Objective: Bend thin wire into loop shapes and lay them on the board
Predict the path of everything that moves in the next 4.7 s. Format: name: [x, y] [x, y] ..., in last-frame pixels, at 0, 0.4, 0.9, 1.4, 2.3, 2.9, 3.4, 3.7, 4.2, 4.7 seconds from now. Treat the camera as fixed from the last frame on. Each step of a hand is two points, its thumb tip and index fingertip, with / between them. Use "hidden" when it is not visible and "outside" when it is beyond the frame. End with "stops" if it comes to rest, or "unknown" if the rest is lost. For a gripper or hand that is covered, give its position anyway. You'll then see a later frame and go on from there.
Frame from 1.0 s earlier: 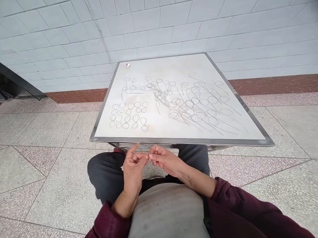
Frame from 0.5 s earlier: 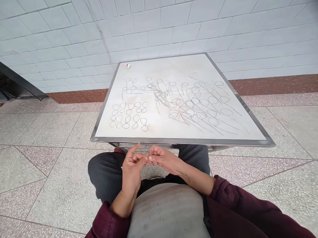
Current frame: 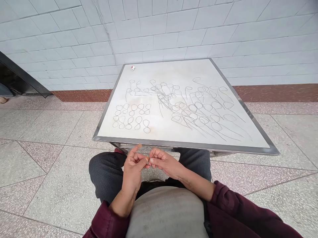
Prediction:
thin figure-eight wire: [149, 159] [147, 162] [147, 163] [145, 159] [141, 160] [145, 150] [152, 128] stops
left hand: [149, 157]/[141, 146] [147, 157]/[140, 146] [148, 157]/[140, 146] [151, 163]/[143, 147] [143, 156]/[137, 147] [140, 154]/[138, 148] [130, 159]/[128, 154] [133, 163]/[131, 160] [136, 162]/[134, 160] [136, 163]/[135, 161]
right hand: [150, 160]/[152, 159] [149, 162]/[150, 161] [150, 161]/[151, 162] [146, 152]/[147, 158] [142, 159]/[145, 161] [147, 154]/[149, 156] [156, 132]/[156, 133] [154, 129]/[155, 131] [158, 128]/[157, 130] [162, 116]/[161, 116]

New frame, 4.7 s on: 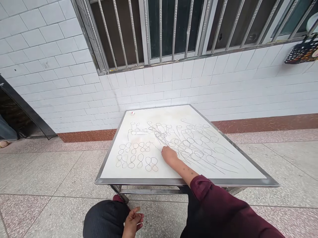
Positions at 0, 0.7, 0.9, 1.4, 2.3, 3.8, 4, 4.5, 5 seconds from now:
thin wire strand: [161, 145] [150, 181] [146, 187] [154, 187] [153, 188] [147, 193] [147, 195] [147, 210] [149, 210]
left hand: [142, 213]/[140, 210] [139, 171]/[138, 163] [140, 178]/[139, 171] [155, 196]/[158, 191] [151, 202]/[147, 187] [139, 199]/[141, 187] [140, 201]/[142, 187] [152, 206]/[143, 181] [155, 210]/[150, 185]
right hand: [163, 152]/[163, 152] [157, 181]/[155, 184] [151, 192]/[151, 194] [154, 182]/[150, 181] [153, 182]/[155, 183] [151, 188]/[153, 191] [151, 190]/[153, 193] [154, 199]/[155, 202] [155, 205]/[150, 204]

